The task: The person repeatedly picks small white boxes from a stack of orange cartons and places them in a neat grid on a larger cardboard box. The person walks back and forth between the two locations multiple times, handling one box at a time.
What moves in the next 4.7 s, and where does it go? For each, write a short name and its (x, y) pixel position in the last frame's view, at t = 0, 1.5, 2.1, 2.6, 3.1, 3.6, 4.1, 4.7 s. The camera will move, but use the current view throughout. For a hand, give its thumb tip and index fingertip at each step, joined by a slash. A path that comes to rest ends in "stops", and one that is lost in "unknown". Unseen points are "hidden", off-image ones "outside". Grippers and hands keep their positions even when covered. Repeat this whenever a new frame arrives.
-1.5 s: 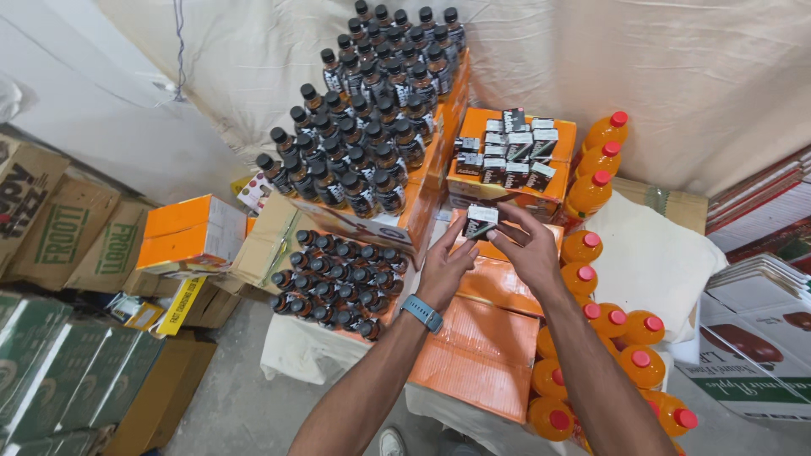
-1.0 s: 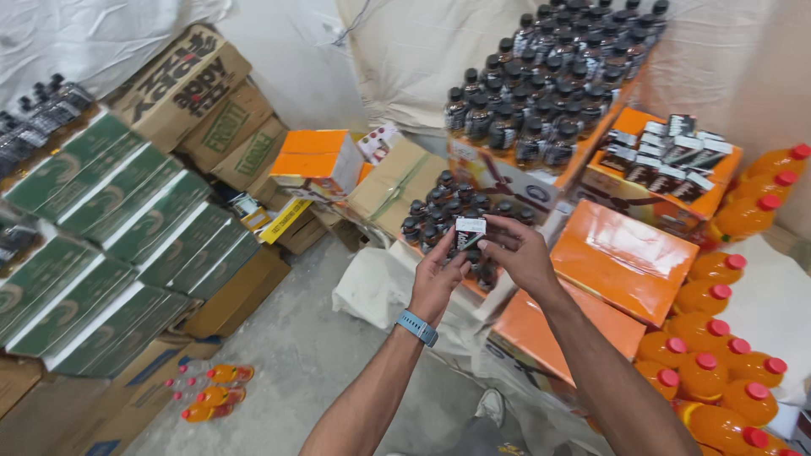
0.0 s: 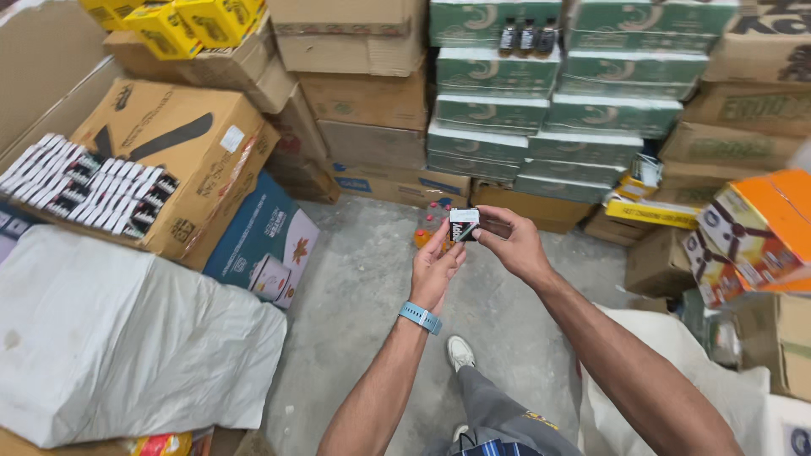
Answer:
small black-and-white Appy drink carton: (464, 224) (121, 178) (76, 173) (75, 179) (79, 175) (79, 175) (79, 175) hidden
left hand: (459, 263)/(448, 219) (140, 196)/(111, 185) (109, 173)/(80, 188) (108, 174)/(89, 188) (75, 163)/(63, 155) (108, 162)/(108, 137) (207, 174)/(218, 138) (373, 259)/(410, 220)
right hand: (474, 236)/(476, 208) (138, 180)/(128, 163) (96, 175)/(80, 164) (95, 177)/(83, 171) (101, 148)/(85, 136) (153, 152)/(153, 131) (237, 169)/(248, 142) (432, 301)/(462, 272)

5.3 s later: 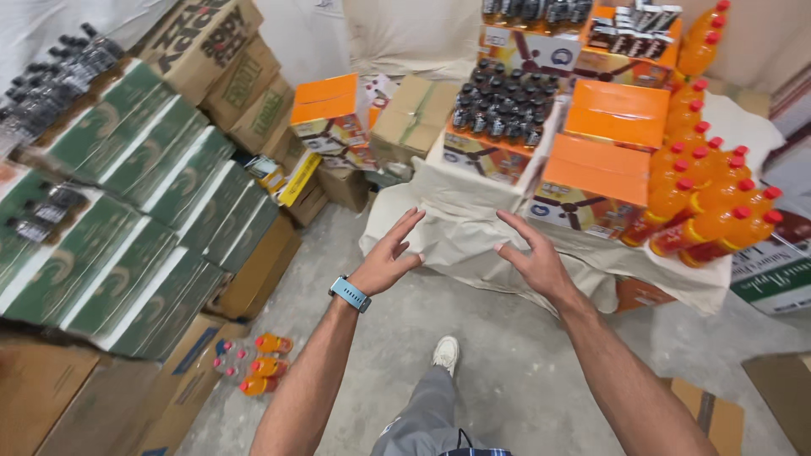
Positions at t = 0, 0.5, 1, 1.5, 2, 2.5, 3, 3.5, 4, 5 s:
small black-and-white Appy drink carton: (646, 20) (646, 20) (646, 20) (646, 20) (646, 20) (643, 26) (657, 25) (667, 46) (654, 83) (343, 258)
left hand: (423, 259)/(426, 211) (534, 161)/(550, 128) (602, 107)/(614, 81) (630, 83)/(637, 59) (633, 43)/(631, 27) (633, 37)/(635, 18) (648, 35)/(646, 19) (649, 58)/(649, 42) (638, 96)/(635, 72) (340, 273)/(317, 256)
right hand: (495, 248)/(497, 212) (599, 180)/(614, 154) (677, 128)/(689, 109) (691, 82)/(693, 68) (663, 32)/(668, 24) (652, 33)/(649, 23) (659, 29)/(670, 16) (677, 54)/(684, 28) (662, 95)/(666, 68) (358, 262)/(339, 236)

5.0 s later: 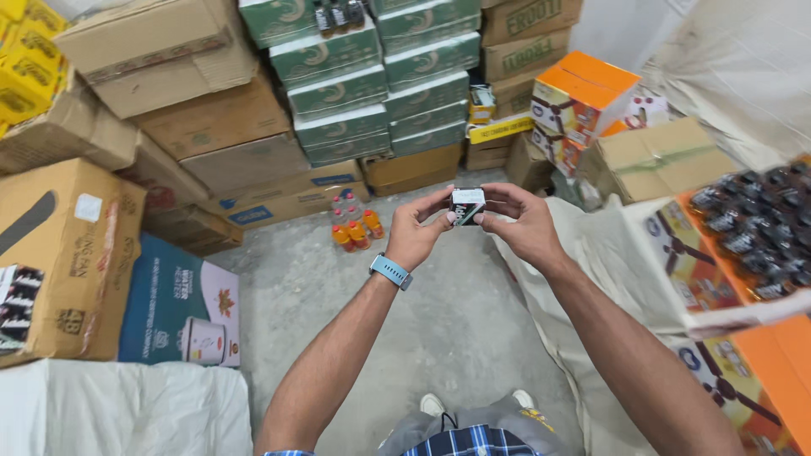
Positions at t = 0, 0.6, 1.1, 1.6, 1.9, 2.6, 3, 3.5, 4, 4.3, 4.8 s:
small black-and-white Appy drink carton: (468, 205) (221, 191) (71, 215) outside outside outside outside outside stops
left hand: (455, 215)/(452, 186) (226, 208)/(204, 186) (81, 229)/(46, 220) outside outside outside outside outside outside (17, 249)/(5, 222) (209, 209)/(215, 179)
right hand: (475, 220)/(481, 188) (236, 197)/(223, 169) (88, 213)/(60, 195) outside outside outside outside outside outside (72, 211)/(58, 191) (267, 189)/(266, 167)

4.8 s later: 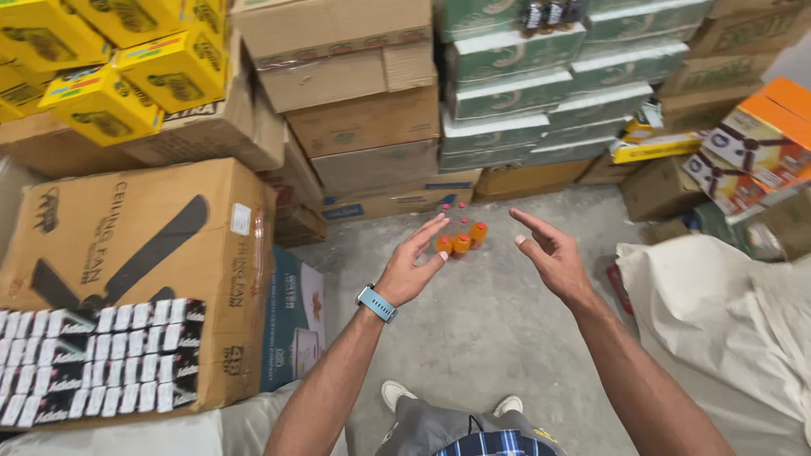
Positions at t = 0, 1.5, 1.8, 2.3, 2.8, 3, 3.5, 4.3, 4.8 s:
left hand: (444, 257)/(450, 220) outside outside outside outside outside outside outside outside
right hand: (517, 240)/(513, 211) outside outside outside outside outside outside outside outside

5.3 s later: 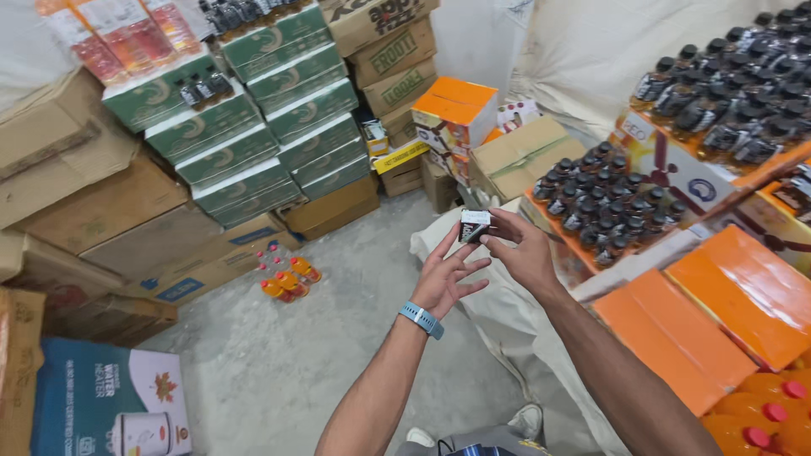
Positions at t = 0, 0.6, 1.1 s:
small black-and-white Appy drink carton: (474, 225) (229, 262) (47, 308)
left hand: (467, 270)/(458, 223) (235, 301)/(220, 267) (71, 334)/(47, 320)
right hand: (485, 238)/(491, 207) (250, 267)/(237, 237) (69, 304)/(40, 284)

